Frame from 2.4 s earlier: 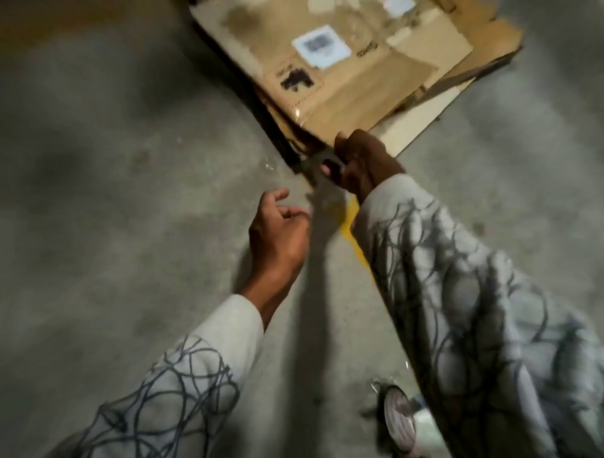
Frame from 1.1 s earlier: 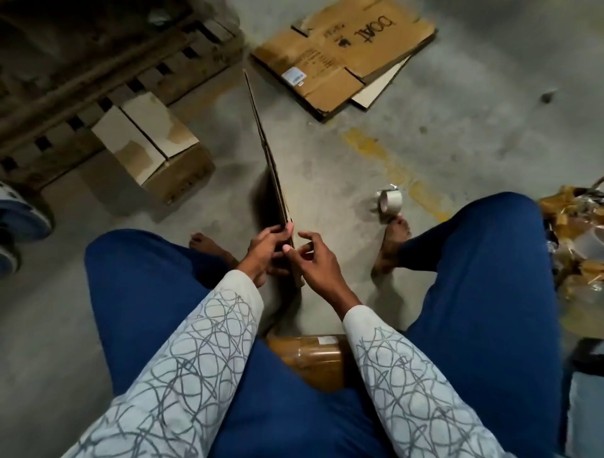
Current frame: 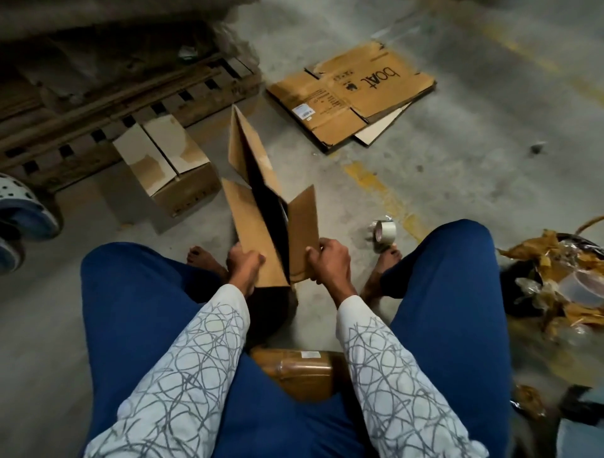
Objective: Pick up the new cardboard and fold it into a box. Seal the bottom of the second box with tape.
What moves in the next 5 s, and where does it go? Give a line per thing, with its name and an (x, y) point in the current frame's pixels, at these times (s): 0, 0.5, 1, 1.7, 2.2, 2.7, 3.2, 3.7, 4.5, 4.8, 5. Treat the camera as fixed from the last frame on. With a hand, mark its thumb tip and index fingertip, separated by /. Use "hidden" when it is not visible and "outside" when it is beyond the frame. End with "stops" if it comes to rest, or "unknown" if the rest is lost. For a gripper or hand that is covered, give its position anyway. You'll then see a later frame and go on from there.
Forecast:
plain brown cardboard box: (269, 222) (288, 228) (282, 226) (292, 233) (278, 237) stops
roll of clear tape: (384, 232) (384, 232) (384, 232) (384, 232) (384, 232) (384, 232) (384, 232) (386, 230) (342, 231) (346, 261) (348, 265)
small blade with blue handle: hidden hidden hidden hidden hidden hidden hidden (390, 213) (326, 201) (325, 229) (318, 236)
left hand: (263, 259)/(258, 248) (251, 248)/(242, 238) (239, 250)/(233, 239) (289, 262)/(263, 234) (284, 265)/(268, 242) (293, 262)/(278, 239) (350, 234)/(341, 214) (379, 222)/(379, 217) (297, 222)/(310, 180) (311, 237)/(302, 226) (303, 233)/(292, 230)
right hand: (308, 247)/(310, 254) (308, 252)/(301, 260) (305, 232)/(303, 261) (285, 276)/(284, 273) (291, 268)/(303, 251) (299, 270)/(300, 265) (365, 229)/(356, 223) (375, 226)/(401, 224) (355, 214)/(327, 200) (346, 238)/(329, 241) (350, 243)/(338, 249)

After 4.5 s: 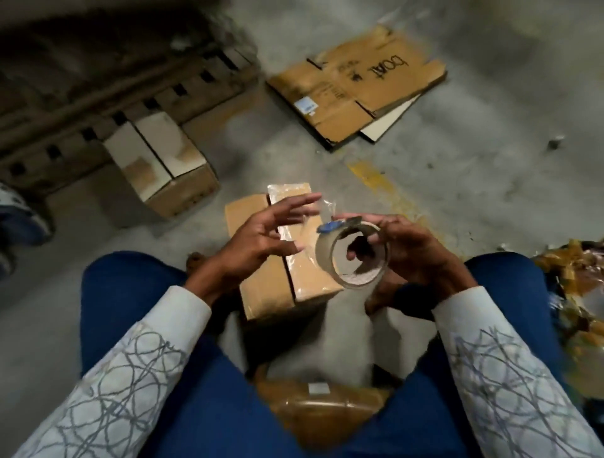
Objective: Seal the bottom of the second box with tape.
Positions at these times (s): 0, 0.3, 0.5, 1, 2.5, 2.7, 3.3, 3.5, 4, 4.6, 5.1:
roll of clear tape: (353, 253) (355, 293) (358, 301) (360, 296) (280, 263) (289, 250) (291, 257) (292, 267) (293, 269) (288, 268) (288, 268)
small blade with blue handle: (336, 225) (336, 257) (327, 268) (324, 269) (261, 152) (268, 154) (265, 166) (262, 175) (266, 174) (262, 179) (260, 197)
left hand: (303, 251)/(317, 201) (319, 270)/(308, 255) (310, 263)/(297, 261) (316, 281)/(316, 268) (257, 152)/(254, 148) (264, 153)/(263, 150) (261, 165)/(260, 161) (260, 173)/(257, 171) (262, 171)/(263, 169) (259, 176)/(259, 174) (244, 194)/(244, 193)
right hand: (369, 239)/(337, 221) (358, 267)/(338, 268) (363, 271)/(351, 283) (364, 272)/(346, 270) (278, 226)/(271, 242) (279, 214)/(282, 227) (278, 225)/(283, 243) (276, 232)/(292, 246) (277, 236)/(288, 253) (279, 240)/(295, 242) (278, 242)/(294, 243)

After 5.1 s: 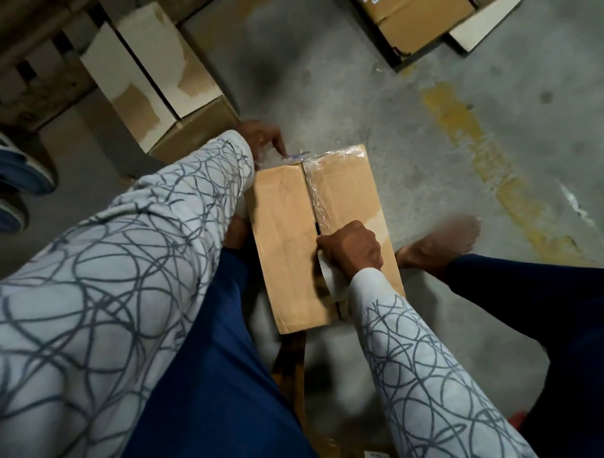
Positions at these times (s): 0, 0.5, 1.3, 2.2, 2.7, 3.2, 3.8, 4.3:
plain brown cardboard box: (323, 238) (323, 238) (323, 252) (332, 246) (339, 244) (336, 243) (335, 240) (326, 203)
roll of clear tape: (335, 274) (334, 274) (341, 303) (338, 355) (342, 378) (342, 383) (341, 370) (337, 378)
left hand: (275, 153)/(275, 150) (260, 132)/(249, 122) (322, 235)/(263, 195) (331, 243)/(306, 253) (339, 250)/(313, 257) (336, 249)/(322, 255) (327, 246)/(278, 218) (347, 357)/(350, 352)
right hand: (323, 239)/(344, 235) (320, 239)/(342, 235) (319, 261)/(336, 276) (327, 302)/(338, 335) (324, 352)/(332, 346) (335, 344)/(334, 357) (329, 332)/(333, 338) (327, 348)/(334, 345)

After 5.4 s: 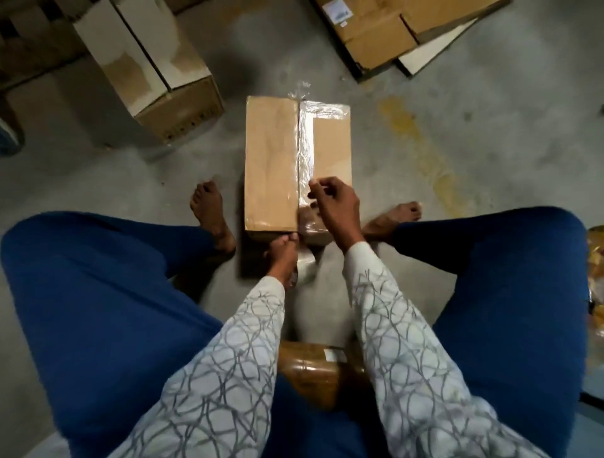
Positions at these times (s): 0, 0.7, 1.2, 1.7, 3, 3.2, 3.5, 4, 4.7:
roll of clear tape: (302, 263) (305, 271) (307, 268) (306, 265) (289, 256) stops
small blade with blue handle: hidden hidden (308, 68) (303, 98) (297, 102) stops
left hand: (295, 236)/(301, 249) (297, 240)/(303, 246) (297, 237)/(305, 243) (300, 233)/(308, 241) (282, 208)/(271, 204) (318, 106)/(294, 94) (296, 103)/(294, 104) (286, 122)/(293, 111) (287, 123)/(290, 107)

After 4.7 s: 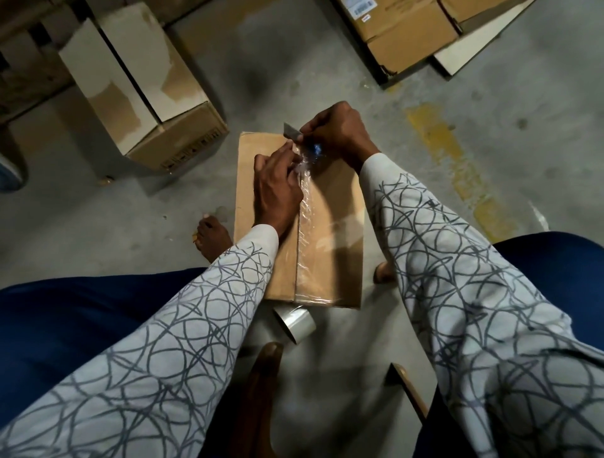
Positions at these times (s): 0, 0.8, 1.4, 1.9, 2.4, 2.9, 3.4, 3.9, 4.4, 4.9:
roll of clear tape: (295, 322) (295, 322) (295, 322) (295, 322) (295, 322) (295, 323) (301, 337) (298, 352) (289, 349) (274, 349)
small blade with blue handle: (304, 141) (351, 109) (331, 168) (329, 168) (331, 172) (335, 297) (318, 307) (315, 311) (294, 336) (302, 340)
left hand: (289, 169)/(293, 147) (297, 154)/(298, 151) (320, 45)/(306, 46) (278, 107)/(268, 85) (233, 278)/(234, 270) (296, 314)/(294, 312) (294, 331)/(303, 324) (305, 350)/(304, 344) (281, 336)/(287, 342) (270, 341)/(259, 334)
right hand: (301, 138)/(304, 136) (358, 106)/(354, 112) (333, 166)/(337, 165) (331, 164)/(335, 162) (329, 168)/(333, 164) (343, 303)/(328, 301) (316, 319)/(322, 326) (312, 325)/(307, 320) (301, 346)/(305, 336) (311, 356)/(318, 339)

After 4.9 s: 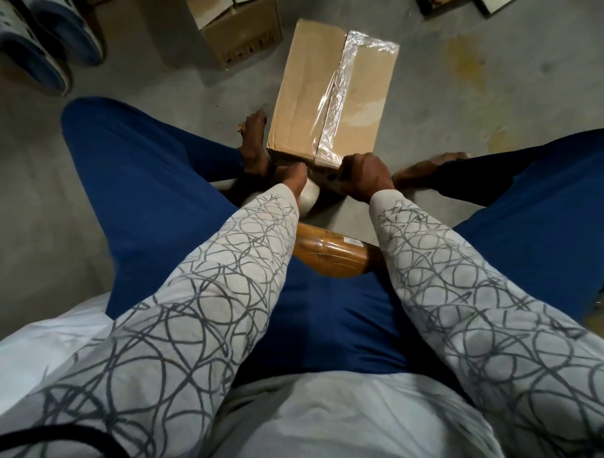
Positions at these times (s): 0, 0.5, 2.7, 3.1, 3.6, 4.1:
roll of clear tape: (305, 194) (296, 194) (368, 194) (362, 192) (360, 189) (358, 196)
small blade with blue handle: (332, 174) (327, 162) (356, 102) stops
left hand: (308, 170)/(296, 175) (304, 171)/(290, 169) (234, 156)/(226, 179) (266, 143)/(254, 171) (265, 139)/(263, 153) (268, 137)/(260, 149)
right hand: (339, 180)/(345, 174) (327, 168)/(329, 167) (346, 161)/(357, 165) (343, 160)/(356, 166) (340, 159)/(356, 156) (340, 167)/(350, 165)

